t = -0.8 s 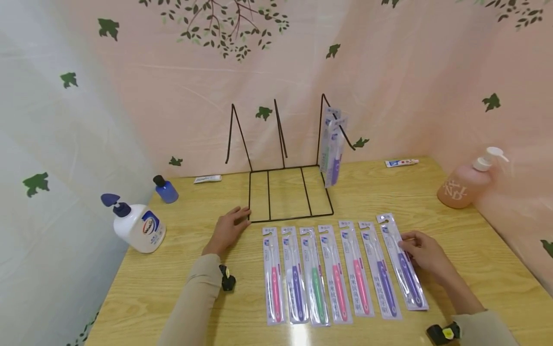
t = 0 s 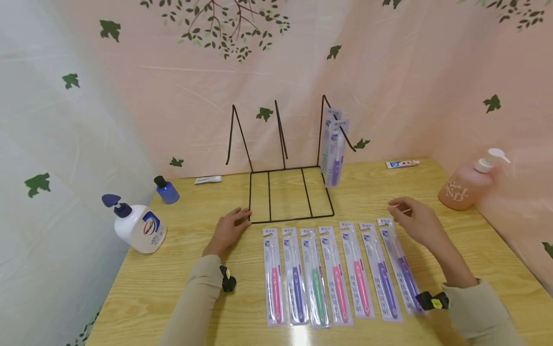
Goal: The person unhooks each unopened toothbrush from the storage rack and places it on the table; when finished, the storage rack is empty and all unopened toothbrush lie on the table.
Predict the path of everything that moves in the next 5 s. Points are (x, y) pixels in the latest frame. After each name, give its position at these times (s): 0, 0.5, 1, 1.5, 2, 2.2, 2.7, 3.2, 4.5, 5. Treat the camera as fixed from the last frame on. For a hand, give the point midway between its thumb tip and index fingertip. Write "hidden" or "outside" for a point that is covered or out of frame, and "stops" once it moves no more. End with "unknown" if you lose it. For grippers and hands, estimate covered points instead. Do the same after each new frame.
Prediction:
packaged purple toothbrush: (335, 154) (335, 154) (335, 155) (336, 164) (349, 183) (354, 190) (385, 203) (427, 246) (418, 257) (418, 257)
right hand: (390, 205) (355, 152) (344, 147) (344, 153) (354, 169) (359, 174) (391, 186) (426, 220) (379, 171) (338, 140)

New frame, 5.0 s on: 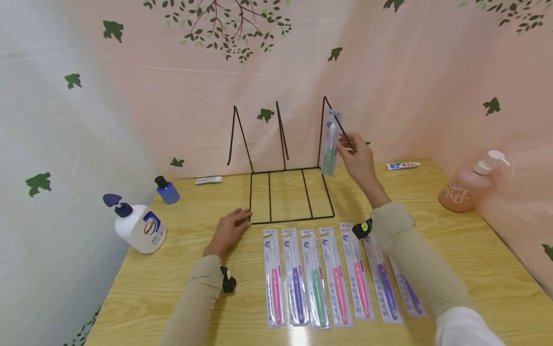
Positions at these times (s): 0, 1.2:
packaged green toothbrush: (332, 144) (359, 192)
right hand: (339, 141) (365, 175)

